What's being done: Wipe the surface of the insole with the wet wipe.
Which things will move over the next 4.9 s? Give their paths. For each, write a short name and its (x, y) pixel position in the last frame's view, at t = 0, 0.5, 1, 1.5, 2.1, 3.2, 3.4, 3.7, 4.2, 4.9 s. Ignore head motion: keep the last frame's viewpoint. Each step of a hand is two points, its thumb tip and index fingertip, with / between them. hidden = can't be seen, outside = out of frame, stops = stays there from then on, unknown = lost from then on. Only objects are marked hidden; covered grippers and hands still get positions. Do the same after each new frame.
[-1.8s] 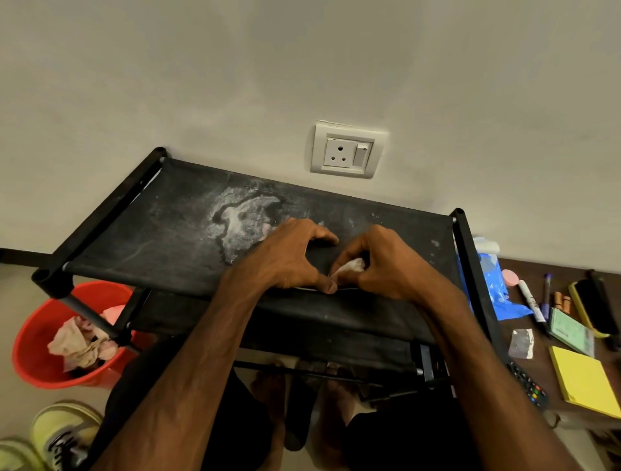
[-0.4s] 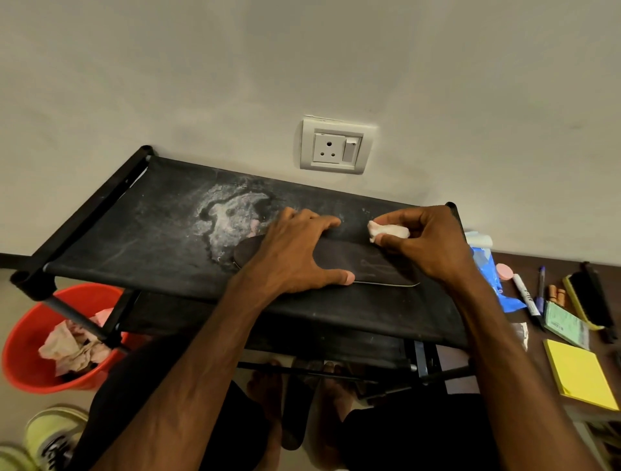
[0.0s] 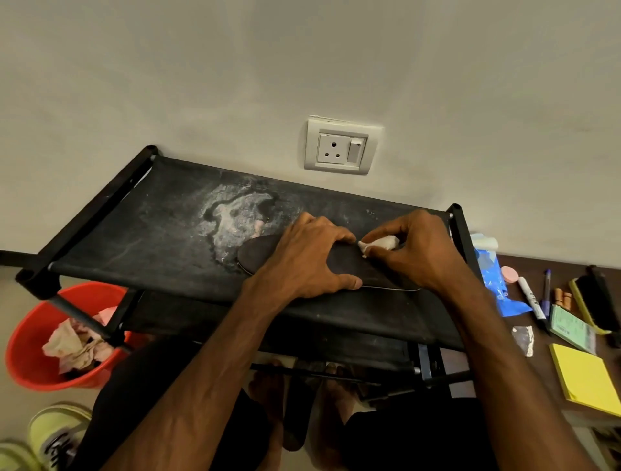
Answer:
crumpled white wet wipe: (379, 245) (387, 274) (376, 246) (370, 242) (389, 256) (380, 271) (379, 265) (375, 250) (391, 246) (389, 252)
right hand: (367, 247)/(364, 237) (377, 282)/(373, 277) (362, 253)/(362, 248) (359, 249)/(356, 244) (374, 262)/(374, 258) (366, 279)/(362, 276) (366, 274)/(363, 268) (364, 259)/(360, 253) (379, 249)/(376, 243) (377, 255)/(376, 250)

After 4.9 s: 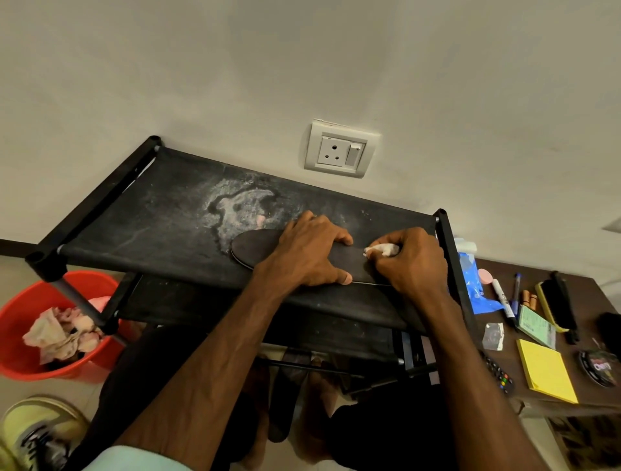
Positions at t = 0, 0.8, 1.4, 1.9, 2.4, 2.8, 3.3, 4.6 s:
crumpled white wet wipe: (382, 250) (396, 253) (397, 273) (399, 271) (406, 255) (414, 279) (424, 243) (398, 251)
left hand: (354, 278)/(353, 236) (374, 281)/(369, 239) (372, 282)/(368, 243) stops
right hand: (372, 252)/(370, 248) (385, 249)/(383, 249) (386, 277)/(384, 273) (387, 272)/(385, 266) (399, 253)/(395, 250) (402, 277)/(400, 276) (417, 239)/(413, 235) (403, 265)/(387, 258)

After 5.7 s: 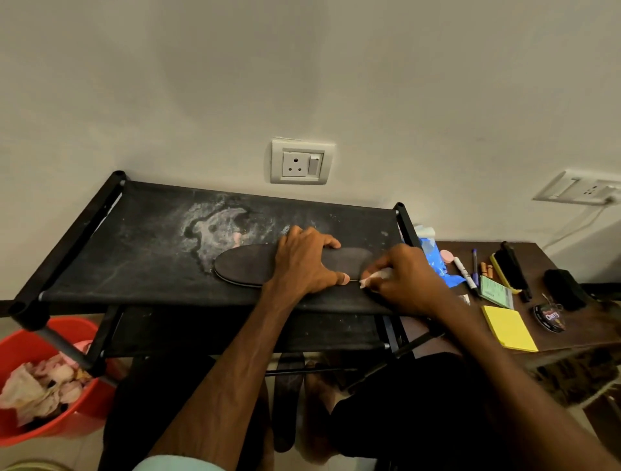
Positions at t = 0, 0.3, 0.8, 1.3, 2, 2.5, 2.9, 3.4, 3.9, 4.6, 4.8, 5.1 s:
crumpled white wet wipe: (374, 278) (379, 274) (367, 253) (375, 243) (364, 245) (363, 274) (357, 260) (349, 263) (345, 253) (343, 270) (336, 247) (333, 252)
left hand: (350, 277)/(338, 244) (350, 278)/(339, 244) (350, 278)/(338, 243) (349, 277)/(337, 243) (350, 278)/(338, 243) (333, 280)/(318, 245) (334, 281)/(321, 245) (332, 281)/(320, 246) (334, 281)/(320, 244) (334, 283)/(319, 244) (335, 279)/(320, 246) (331, 282)/(314, 247)
right hand: (372, 281)/(366, 279) (377, 284)/(368, 281) (367, 259)/(358, 257) (370, 246)/(363, 245) (361, 251)/(351, 248) (359, 278)/(350, 277) (353, 264)/(344, 262) (352, 266)/(341, 266) (345, 259)/(335, 258) (343, 276)/(332, 277) (335, 256)/(326, 251) (331, 263)/(325, 258)

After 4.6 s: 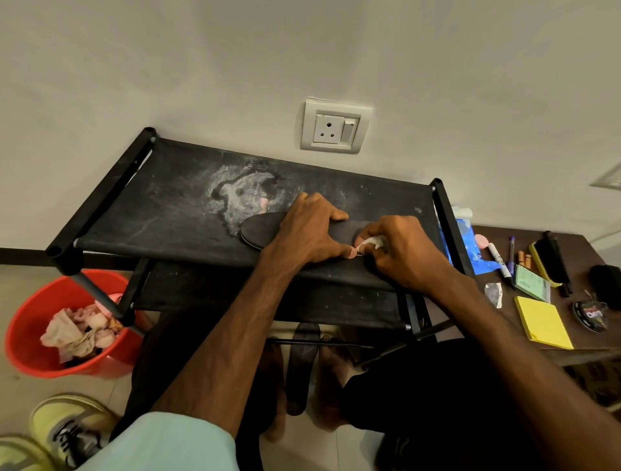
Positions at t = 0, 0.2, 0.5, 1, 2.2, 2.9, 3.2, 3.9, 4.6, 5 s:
crumpled white wet wipe: (371, 243) (365, 220) (361, 224) (362, 230) (352, 232) (349, 246) (343, 236) (344, 242) (333, 231) (323, 214)
left hand: (360, 256)/(347, 216) (362, 252)/(347, 218) (357, 254)/(342, 218) (355, 255)/(342, 215) (333, 253)/(308, 209) (333, 254)/(309, 210) (332, 253)/(308, 208) (334, 256)/(306, 207) (304, 254)/(274, 208) (303, 253)/(273, 209)
right hand: (370, 250)/(358, 250) (363, 229)/(354, 223) (358, 236)/(352, 230) (361, 240)/(351, 237) (348, 236)/(339, 234) (345, 249)/(336, 251) (342, 242)/(329, 241) (341, 246)/(326, 246) (336, 235)/(318, 230) (326, 219)/(308, 213)

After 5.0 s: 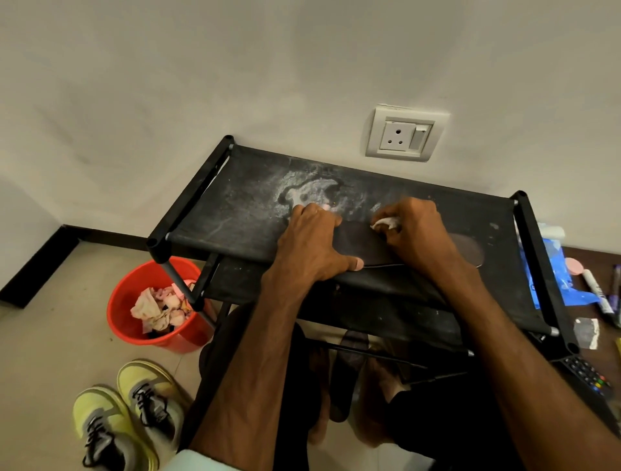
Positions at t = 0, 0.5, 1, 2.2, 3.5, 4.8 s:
crumpled white wet wipe: (386, 223) (384, 244) (372, 235) (364, 248) (353, 249) (333, 219)
left hand: (363, 262)/(336, 215) (364, 264)/(338, 214) (363, 263)/(337, 216) (340, 262)/(335, 216) (342, 263)/(329, 212) (328, 258)/(310, 211)
right hand: (389, 229)/(371, 222) (390, 250)/(368, 245) (375, 239)/(360, 236) (363, 250)/(349, 248) (356, 251)/(338, 250) (335, 224)/(319, 219)

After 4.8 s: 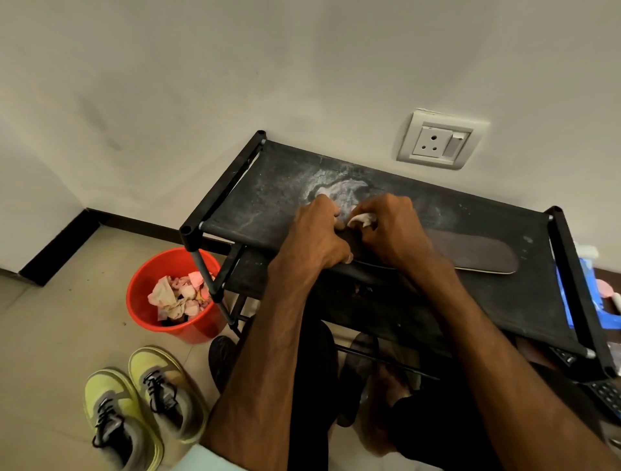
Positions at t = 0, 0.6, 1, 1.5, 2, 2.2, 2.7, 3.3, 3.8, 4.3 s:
crumpled white wet wipe: (362, 220) (360, 218) (352, 232) (366, 244) (428, 269) (470, 268) (456, 271) (521, 252) (481, 221) (489, 250)
dark grey insole: (415, 248) (415, 246) (412, 245) (416, 247) (414, 247) (410, 246) (426, 247) (430, 246) (426, 245) (426, 251)
left hand: (356, 259)/(339, 211) (352, 258)/(337, 223) (351, 254)/(338, 215) (344, 251)/(350, 235) (333, 246)/(348, 235) (334, 246)/(347, 237) (416, 261)/(399, 236) (412, 264)/(401, 238) stops
right hand: (363, 225)/(347, 220) (364, 225)/(345, 220) (353, 241)/(335, 233) (371, 248)/(342, 243) (449, 276)/(419, 275) (496, 282)/(464, 275) (479, 284)/(449, 273) (531, 260)/(512, 249) (479, 225)/(466, 216) (483, 257)/(473, 250)

